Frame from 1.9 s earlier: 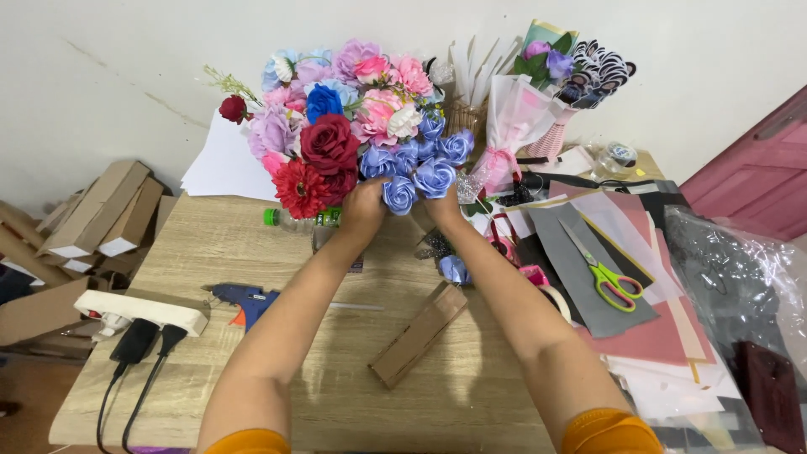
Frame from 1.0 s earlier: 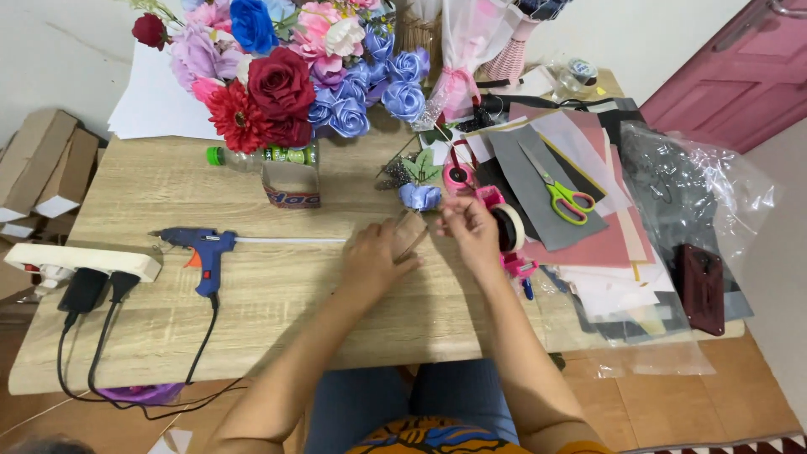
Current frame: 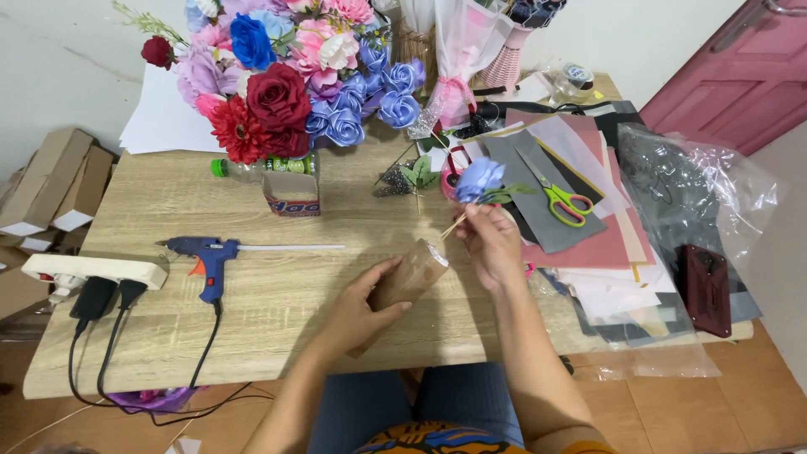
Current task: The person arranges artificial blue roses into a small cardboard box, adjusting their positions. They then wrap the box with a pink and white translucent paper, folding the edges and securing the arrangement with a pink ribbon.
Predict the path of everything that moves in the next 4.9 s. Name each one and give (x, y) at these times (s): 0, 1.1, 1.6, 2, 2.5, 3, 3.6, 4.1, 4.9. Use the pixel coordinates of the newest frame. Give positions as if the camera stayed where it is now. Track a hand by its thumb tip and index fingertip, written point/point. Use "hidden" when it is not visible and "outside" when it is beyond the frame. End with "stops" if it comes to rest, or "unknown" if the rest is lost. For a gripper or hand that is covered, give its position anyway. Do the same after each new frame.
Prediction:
long narrow cardboard box: (401, 290) (298, 281) stops
blue satin rose on a wooden skewer: (479, 180) (410, 186) (411, 178) (407, 190) (409, 193) (427, 158) (498, 152) (412, 65) (394, 73)
green leaf sprig: (507, 194) (421, 172) (407, 199) (427, 179) (424, 160) (423, 167) (422, 175) stops
left hand: (410, 306)/(400, 256) (407, 263)/(402, 242) (409, 234)/(414, 233) (426, 236)/(421, 228) (395, 246)/(393, 239) (403, 236)/(398, 220) (389, 226)/(382, 210) (378, 221)/(374, 210) (380, 220)/(381, 213)
right hand: (469, 209)/(466, 209) (415, 199)/(420, 194) (405, 227)/(413, 214) (419, 207)/(445, 162) (435, 165)/(452, 123) (432, 206)/(437, 176) (452, 158)/(458, 147) (401, 67)/(406, 68) (394, 94)/(384, 86)

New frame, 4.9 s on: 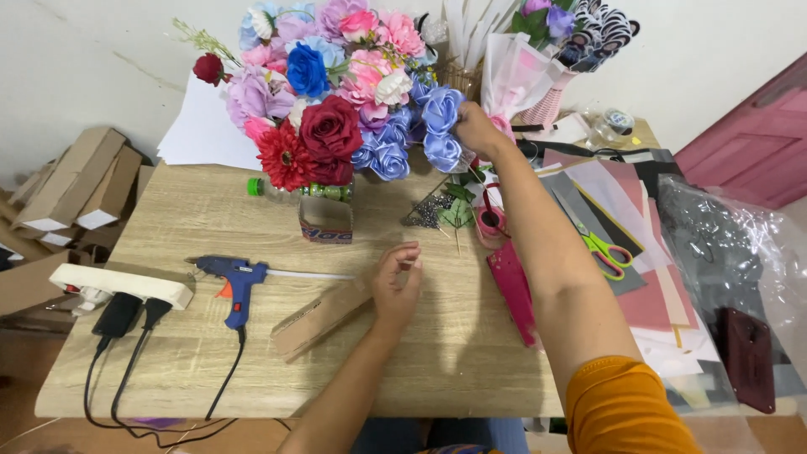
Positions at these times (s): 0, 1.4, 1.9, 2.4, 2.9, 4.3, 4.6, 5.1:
long narrow cardboard box: (324, 318) (348, 308) (398, 278) (415, 278) (403, 262) stops
left hand: (419, 260)/(420, 252) (342, 338)/(327, 294) (408, 308)/(384, 283) (423, 273)/(404, 267) (401, 274)/(376, 246) (454, 214)/(451, 205) (402, 199)/(402, 197) (403, 199)/(405, 199)
right hand: (439, 128)/(430, 120) (526, 341)/(597, 303) (513, 355)/(601, 315) (530, 356)/(576, 334) (529, 356)/(561, 337) (598, 283)/(601, 276) (517, 200)/(516, 191) (492, 196)/(496, 192)

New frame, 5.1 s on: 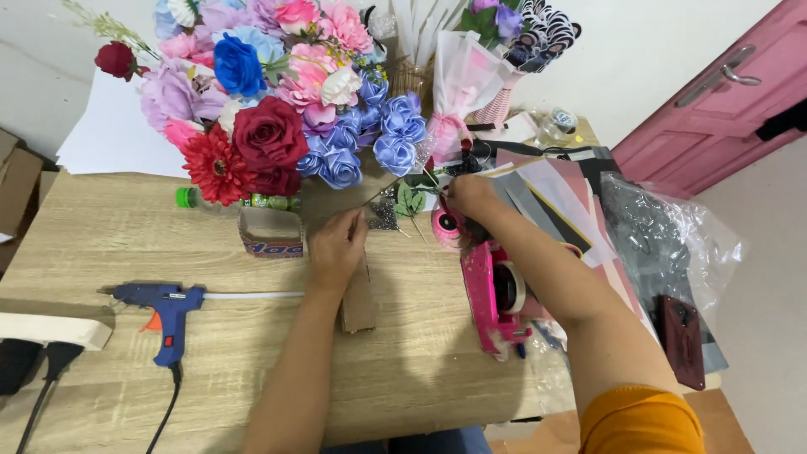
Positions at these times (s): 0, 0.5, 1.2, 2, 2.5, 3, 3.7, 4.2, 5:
bouquet wrapped in pink and white translucent paper: (463, 86) (463, 86) (472, 86) (510, 75) (481, 206) (432, 197) (438, 205) (440, 207) (444, 211)
pink checked ribbon: (449, 121) (449, 121) (453, 120) (478, 113) (449, 259) (426, 246) (433, 253) (450, 258) (438, 262)
left hand: (360, 215)/(362, 214) (359, 214)/(362, 212) (360, 214)/(360, 212) (362, 213)/(364, 211) (461, 298)/(431, 230) (430, 269)/(395, 215) (422, 256)/(408, 222) (427, 259)/(409, 222) (428, 261)/(411, 223)
right hand: (450, 202)/(454, 197) (415, 215)/(423, 212) (446, 102)/(492, 103) (480, 99)/(549, 98) (450, 259)/(513, 197) (455, 269)/(475, 242) (450, 276)/(468, 247) (479, 274)/(479, 266) (472, 272)/(482, 251)

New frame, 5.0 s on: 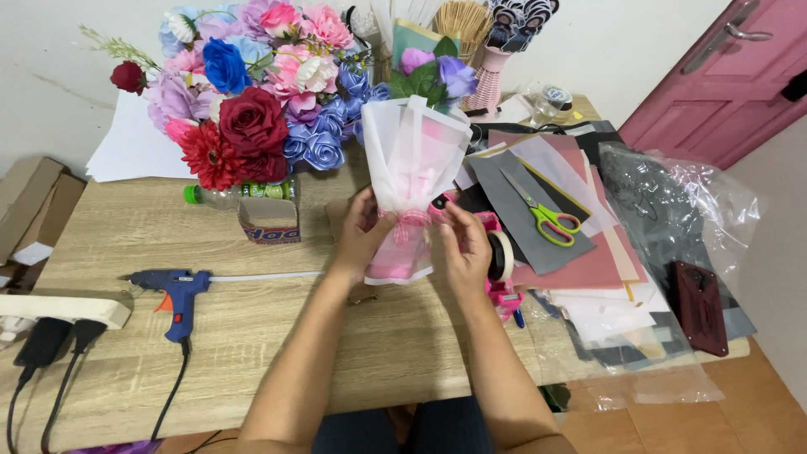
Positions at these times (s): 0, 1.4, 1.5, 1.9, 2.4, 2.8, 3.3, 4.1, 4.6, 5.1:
bouquet wrapped in pink and white translucent paper: (411, 170) (422, 174) (428, 171) (432, 167) (416, 165) (422, 160) (423, 164) (387, 149) (379, 149) (373, 147)
pink checked ribbon: (411, 221) (406, 220) (412, 217) (405, 217) (385, 232) (387, 218) (393, 218) (484, 205) (548, 212) (457, 115)
left hand: (399, 219)/(383, 186) (412, 230)/(391, 189) (423, 247)/(395, 190) (421, 241)/(393, 181) (410, 227)/(377, 173) (415, 234)/(394, 183) (412, 240)/(396, 186) (378, 225)/(357, 187) (376, 216)/(359, 177) (367, 212)/(350, 178)
right hand: (440, 225)/(448, 203) (414, 234)/(420, 217) (421, 232)/(422, 220) (420, 233)/(422, 228) (383, 304)/(384, 288) (442, 225)/(446, 202) (432, 228)/(436, 225) (609, 210)/(603, 210) (637, 124)/(632, 123) (523, 22)/(520, 13)

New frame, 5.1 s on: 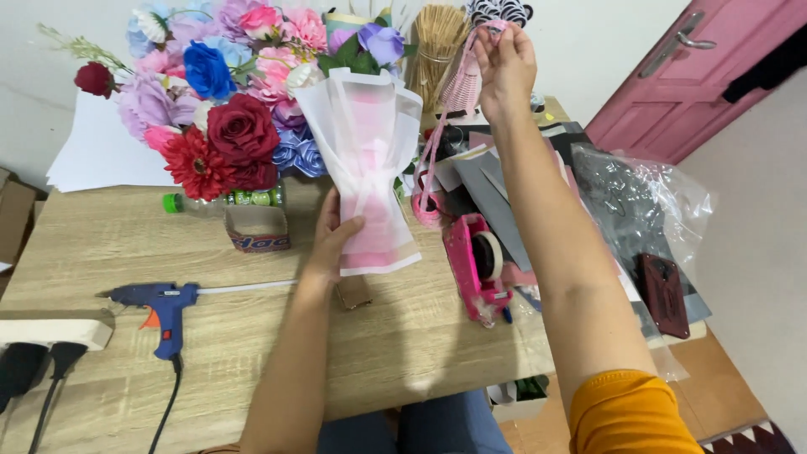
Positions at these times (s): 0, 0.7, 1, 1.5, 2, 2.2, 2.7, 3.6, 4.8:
bouquet wrapped in pink and white translucent paper: (366, 154) (399, 161) (437, 213) (420, 287) (409, 295) (408, 299) (407, 300) (398, 300) (412, 304)
pink checked ribbon: (444, 120) (439, 138) (436, 147) (432, 163) stops
left hand: (362, 220)/(341, 185) (391, 237)/(371, 190) (425, 295)/(402, 239) (426, 347)/(397, 307) (420, 348)/(391, 310) (411, 352)/(374, 316) (406, 352)/(382, 316) (408, 343)/(401, 308) (426, 360)/(419, 314)
right hand: (508, 32)/(505, 23) (457, 199)/(448, 182) (444, 299)/(450, 255) (441, 352)/(445, 310) (434, 355)/(434, 318) (432, 350)/(433, 317) (417, 338)/(415, 309) (422, 344)/(423, 309) (426, 331)/(429, 330)

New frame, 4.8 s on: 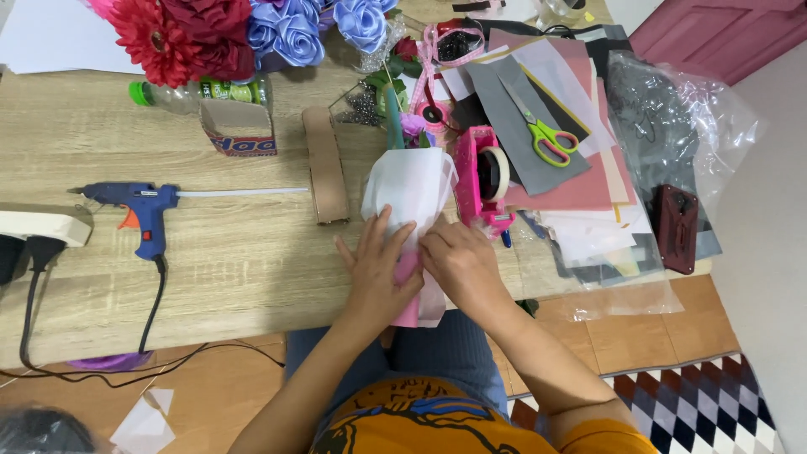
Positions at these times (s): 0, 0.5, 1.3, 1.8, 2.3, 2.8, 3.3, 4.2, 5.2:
bouquet wrapped in pink and white translucent paper: (409, 217) (410, 215) (409, 216) (407, 215) (408, 215) (405, 214) (404, 215) (399, 214) (388, 219)
left hand: (420, 274)/(416, 227) (421, 270)/(417, 250) (421, 272)/(413, 251) (420, 269)/(416, 247) (420, 270)/(415, 249) (417, 271)/(413, 249) (418, 271)/(414, 249) (421, 264)/(413, 266) (394, 265)/(390, 264)
right hand: (422, 245)/(425, 245) (427, 240)/(432, 239) (421, 238)/(426, 239) (419, 236)/(421, 237) (419, 237)/(421, 237) (419, 233)/(420, 236) (428, 226)/(423, 228) (430, 233)/(425, 235) (488, 250)/(490, 245)

